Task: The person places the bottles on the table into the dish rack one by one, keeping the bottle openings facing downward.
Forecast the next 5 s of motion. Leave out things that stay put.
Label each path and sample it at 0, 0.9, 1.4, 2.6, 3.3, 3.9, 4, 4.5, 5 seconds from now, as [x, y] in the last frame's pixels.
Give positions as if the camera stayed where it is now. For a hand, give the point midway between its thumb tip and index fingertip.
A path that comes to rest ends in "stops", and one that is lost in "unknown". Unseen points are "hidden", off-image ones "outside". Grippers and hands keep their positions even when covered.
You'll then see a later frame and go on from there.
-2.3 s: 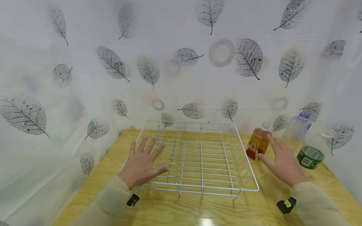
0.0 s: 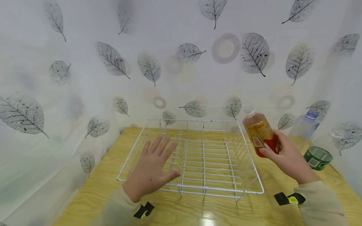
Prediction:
bottle with red and yellow label: [259, 132] [207, 158] [208, 160] [210, 149] [216, 155] [222, 155] [223, 154] stops
left hand: [179, 157] [207, 160] [206, 160] [209, 153] [215, 158] [204, 156] [198, 156] [159, 153] [133, 148]
right hand: [264, 139] [216, 159] [215, 161] [224, 142] [222, 144] [225, 144] [226, 144] stops

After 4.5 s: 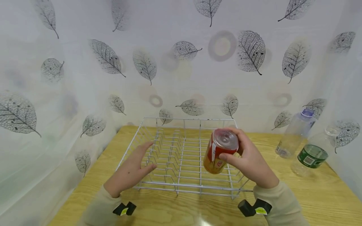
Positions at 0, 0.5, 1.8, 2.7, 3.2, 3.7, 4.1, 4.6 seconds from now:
bottle with red and yellow label: [219, 153] [220, 152] [203, 119] [194, 122] stops
left hand: [155, 153] [129, 147] [128, 151] stops
right hand: [221, 141] [222, 140] [205, 105] [196, 109] [193, 108] [196, 108] [204, 103] [223, 98]

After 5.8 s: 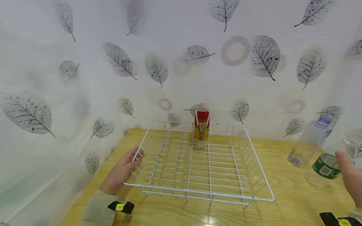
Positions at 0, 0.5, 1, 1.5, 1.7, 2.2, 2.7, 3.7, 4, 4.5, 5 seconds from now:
clear bottle with green label: [331, 163] [331, 163] [331, 164] [331, 164] [331, 163] [308, 151] [281, 146] [218, 164] [212, 165] [209, 166] [208, 164]
left hand: [138, 154] [138, 154] [138, 154] [138, 154] [138, 154] [139, 152] [144, 149] [206, 165] [207, 167] [203, 167] [202, 165]
right hand: outside [344, 163] [328, 167] [325, 169] [324, 168] [301, 153] [279, 149] [224, 164] [217, 165] [215, 166] [219, 161]

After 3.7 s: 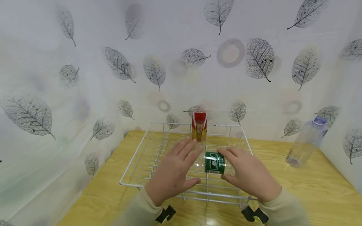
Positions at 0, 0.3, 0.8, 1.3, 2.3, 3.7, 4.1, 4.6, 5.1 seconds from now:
clear bottle with green label: [212, 163] [206, 164] [203, 165] [202, 164] [210, 165] [227, 157] [232, 151] [228, 134] [220, 126]
left hand: [202, 164] [203, 167] [199, 167] [198, 165] [210, 168] [145, 153] [139, 152] [136, 152] [135, 154]
right hand: [220, 164] [213, 165] [211, 166] [215, 161] [220, 150] [239, 140] [243, 134] [233, 116] [221, 107]

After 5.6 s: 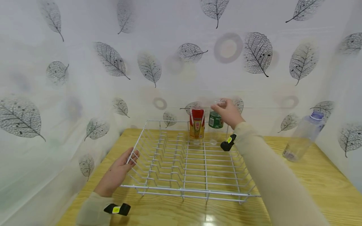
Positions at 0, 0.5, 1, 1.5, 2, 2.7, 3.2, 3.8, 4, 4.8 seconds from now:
right hand: [217, 102] [215, 101] [218, 103] [227, 99] [254, 102] [320, 126] [310, 143] [299, 146] [298, 146] [291, 141]

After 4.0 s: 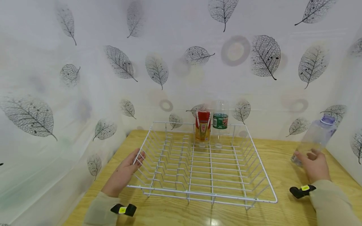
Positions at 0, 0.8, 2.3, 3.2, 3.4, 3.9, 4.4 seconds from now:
clear bottle with purple neck: [314, 141] [312, 134] [210, 153] [208, 164] [208, 164] [210, 160] [216, 159]
left hand: [139, 155] [139, 154] [193, 157] [199, 165] [199, 165] [199, 161] [208, 164]
right hand: [308, 151] [300, 145] [229, 158] [212, 165] [212, 165] [218, 154] [228, 141]

